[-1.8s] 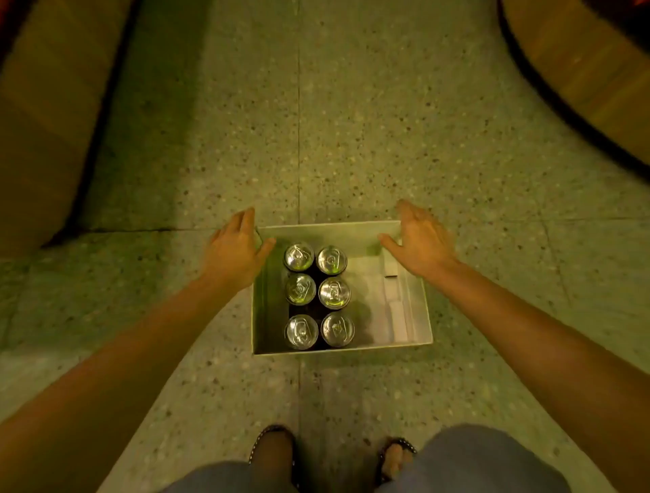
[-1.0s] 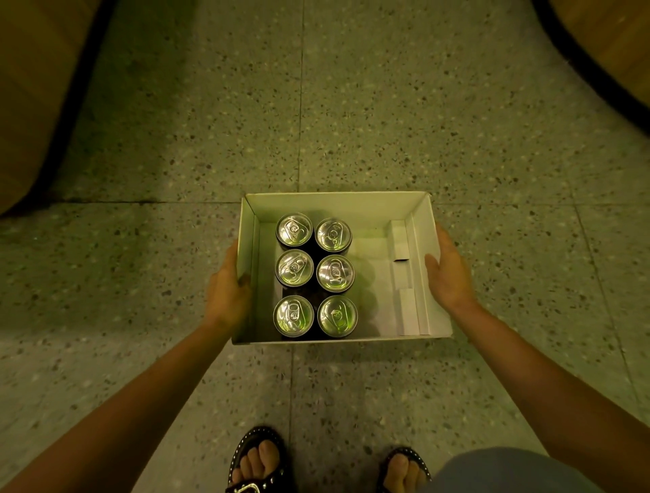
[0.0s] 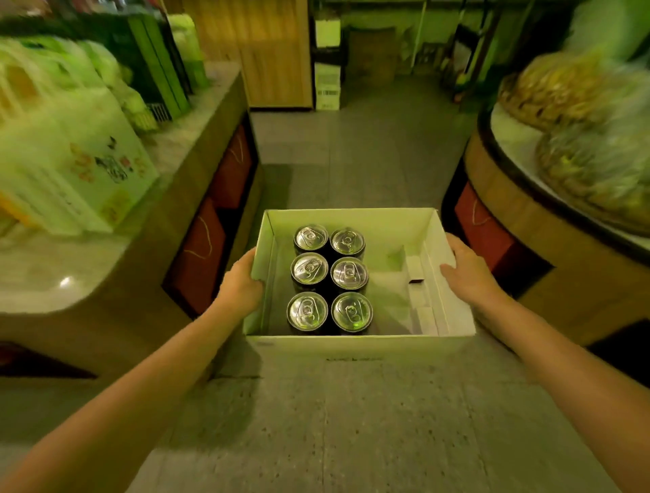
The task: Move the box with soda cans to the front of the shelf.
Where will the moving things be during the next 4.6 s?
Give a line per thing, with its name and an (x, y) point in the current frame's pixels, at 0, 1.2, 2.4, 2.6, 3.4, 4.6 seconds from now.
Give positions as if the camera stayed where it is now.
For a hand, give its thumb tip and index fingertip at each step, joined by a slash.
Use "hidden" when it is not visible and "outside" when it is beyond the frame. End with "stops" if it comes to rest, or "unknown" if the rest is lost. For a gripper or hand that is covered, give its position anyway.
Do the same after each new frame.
white cardboard box: (357, 285) (339, 65) outside outside outside outside
left hand: (263, 279)/(268, 248) (268, 60)/(269, 46) outside outside outside outside
right hand: (443, 262)/(435, 232) (404, 39)/(398, 23) outside outside outside outside

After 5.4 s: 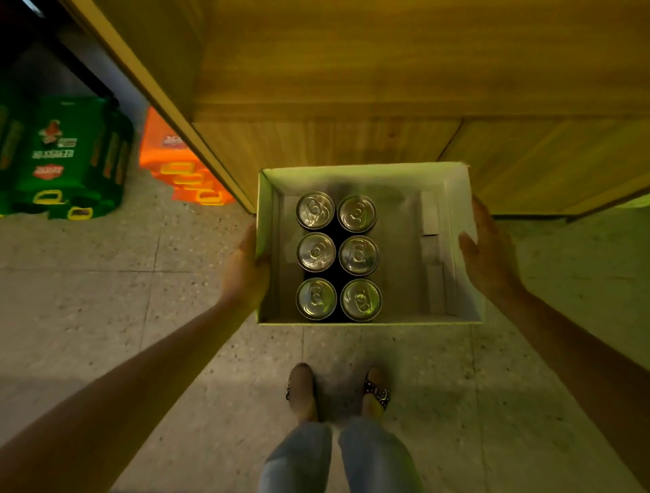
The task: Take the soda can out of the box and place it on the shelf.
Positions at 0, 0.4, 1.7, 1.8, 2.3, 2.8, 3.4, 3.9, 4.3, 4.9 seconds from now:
white cardboard box: (368, 244) (352, 274) (346, 263) stops
black Pepsi can: (316, 212) (316, 212) (316, 212) (316, 212) (328, 262) (326, 245) hidden hidden hidden hidden
black Pepsi can: (356, 215) (356, 215) (356, 215) (356, 215) (334, 262) (342, 247) hidden hidden hidden hidden
left hand: (263, 259)/(265, 216) (291, 277)/(293, 255) (314, 255)/(299, 238) (323, 252)/(311, 234) (333, 254)/(326, 239) (337, 235)/(332, 219) unknown
right hand: (461, 231)/(475, 193) (407, 268)/(415, 246) (372, 247)/(384, 233) (351, 252)/(360, 237) (334, 255)/(337, 239) (348, 236)/(353, 220) unknown

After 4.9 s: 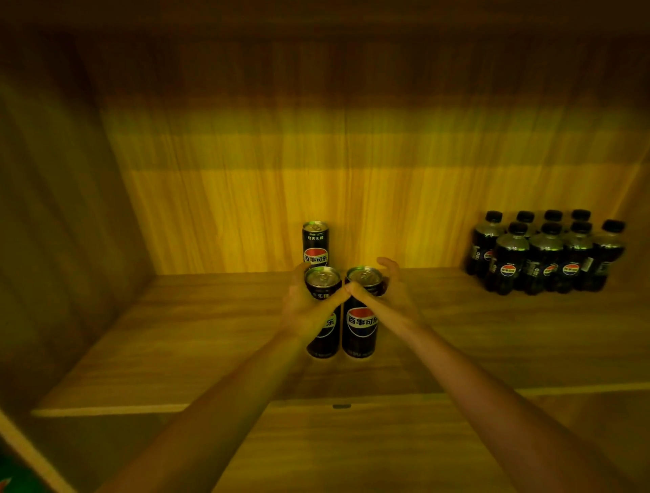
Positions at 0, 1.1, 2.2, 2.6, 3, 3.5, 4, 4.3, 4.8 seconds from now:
black Pepsi can: (323, 313) (322, 274) (323, 253) stops
black Pepsi can: (362, 313) (352, 273) (352, 251) stops
left hand: (352, 290)/(314, 265) (335, 298)/(303, 282) (265, 412)/(233, 340) outside/(140, 465) outside outside outside outside outside
right hand: (347, 293)/(372, 265) (340, 301)/(358, 288) (285, 412)/(311, 330) outside/(270, 473) outside outside outside outside outside

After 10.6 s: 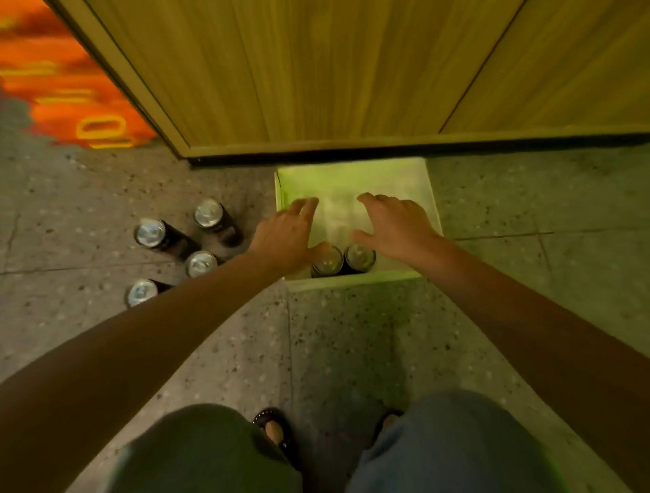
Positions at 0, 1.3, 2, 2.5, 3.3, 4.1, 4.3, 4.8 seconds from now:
black Pepsi can: (326, 260) outside hidden hidden hidden hidden hidden hidden
black Pepsi can: (359, 258) (467, 33) hidden hidden hidden hidden hidden hidden
left hand: (327, 244)/(315, 199) (393, 17)/outside unknown
right hand: (348, 238)/(360, 206) (462, 9)/outside unknown

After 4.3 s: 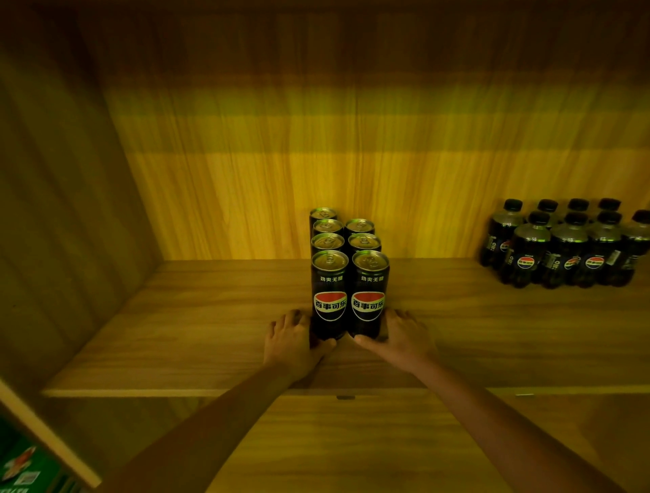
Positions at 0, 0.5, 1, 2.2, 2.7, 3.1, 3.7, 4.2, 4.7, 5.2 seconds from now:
black Pepsi can: hidden hidden hidden outside outside outside outside outside (100, 324) (173, 282)
black Pepsi can: hidden hidden hidden outside outside outside outside outside (160, 322) (216, 282)
left hand: (334, 336)/(311, 306) (272, 305)/(244, 254) (51, 413)/(51, 322) outside outside outside outside outside (179, 294)/(167, 257) (217, 271)/(208, 244)
right hand: (351, 336)/(378, 307) (350, 295)/(373, 235) (82, 435)/(147, 327) outside outside outside outside outside/(33, 381) (195, 292)/(218, 251) (230, 271)/(245, 238)

